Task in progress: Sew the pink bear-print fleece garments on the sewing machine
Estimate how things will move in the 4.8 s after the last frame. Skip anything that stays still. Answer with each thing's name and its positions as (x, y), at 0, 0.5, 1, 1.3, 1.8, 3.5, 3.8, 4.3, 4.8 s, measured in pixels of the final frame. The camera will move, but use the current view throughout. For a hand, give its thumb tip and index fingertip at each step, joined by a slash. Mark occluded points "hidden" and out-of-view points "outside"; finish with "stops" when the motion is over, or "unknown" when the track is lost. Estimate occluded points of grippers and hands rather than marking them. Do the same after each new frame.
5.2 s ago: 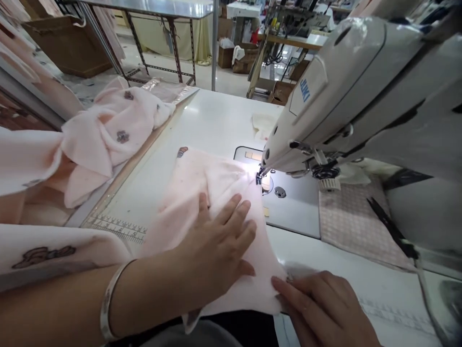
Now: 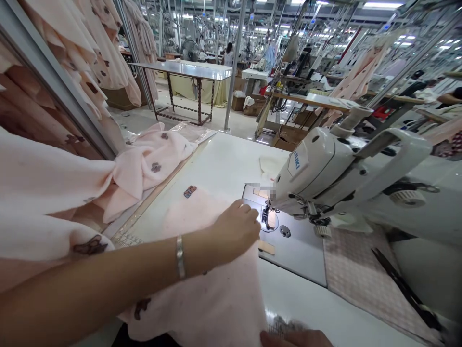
pink bear-print fleece garment: (202, 275) (215, 275) (213, 260) (207, 240) (214, 236) outside hidden outside (191, 265)
left hand: (257, 239)/(252, 230) (270, 256)/(270, 227) (269, 238)/(258, 233) (279, 299)/(287, 287) (267, 308)/(261, 281) unknown

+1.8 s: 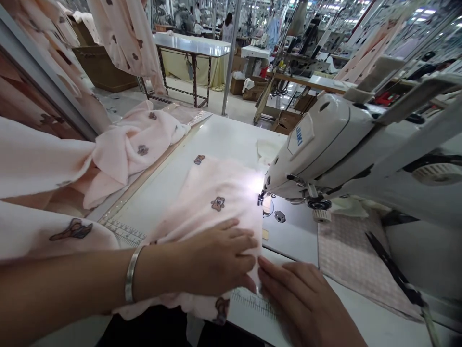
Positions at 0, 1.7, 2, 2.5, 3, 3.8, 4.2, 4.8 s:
pink bear-print fleece garment: (206, 222) outside hidden outside (177, 252) (181, 248) (177, 254) (184, 259)
right hand: (277, 289)/(260, 277) (335, 338)/(301, 291) unknown

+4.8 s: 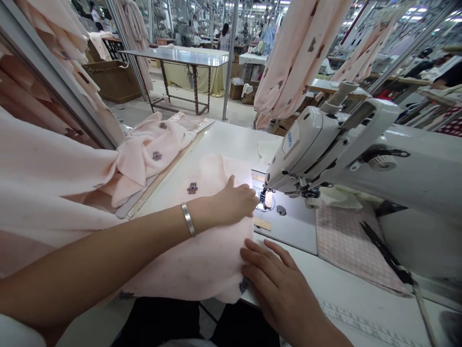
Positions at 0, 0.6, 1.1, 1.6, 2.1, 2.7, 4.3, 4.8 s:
pink bear-print fleece garment: (199, 246) (204, 244) (203, 241) (208, 218) (195, 231) (198, 220) (192, 195) (196, 192)
left hand: (251, 210)/(247, 211) (262, 220)/(263, 208) (255, 215)/(258, 217) (261, 189)/(255, 192) unknown
right hand: (259, 271)/(244, 273) (271, 244)/(257, 243) (263, 249)/(252, 241) (266, 218)/(260, 211) (181, 250)/(168, 217) (260, 274)/(242, 257) unknown

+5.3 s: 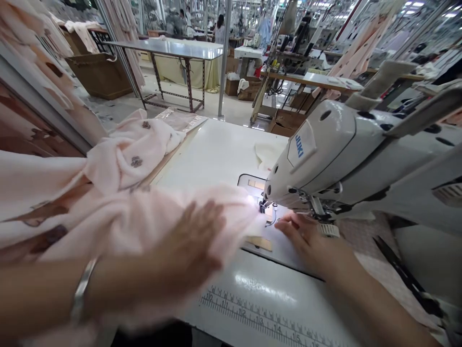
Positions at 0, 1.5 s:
pink bear-print fleece garment: (159, 231) (224, 272)
left hand: (220, 257)/(234, 228) (262, 224)/(256, 214)
right hand: (277, 220)/(282, 221) (275, 248)/(272, 216)

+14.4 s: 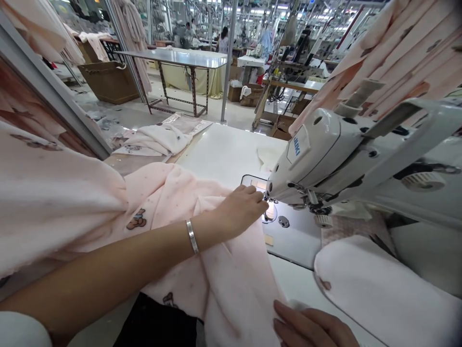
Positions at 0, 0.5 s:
left hand: (254, 210)/(256, 214) (262, 242)/(268, 214)

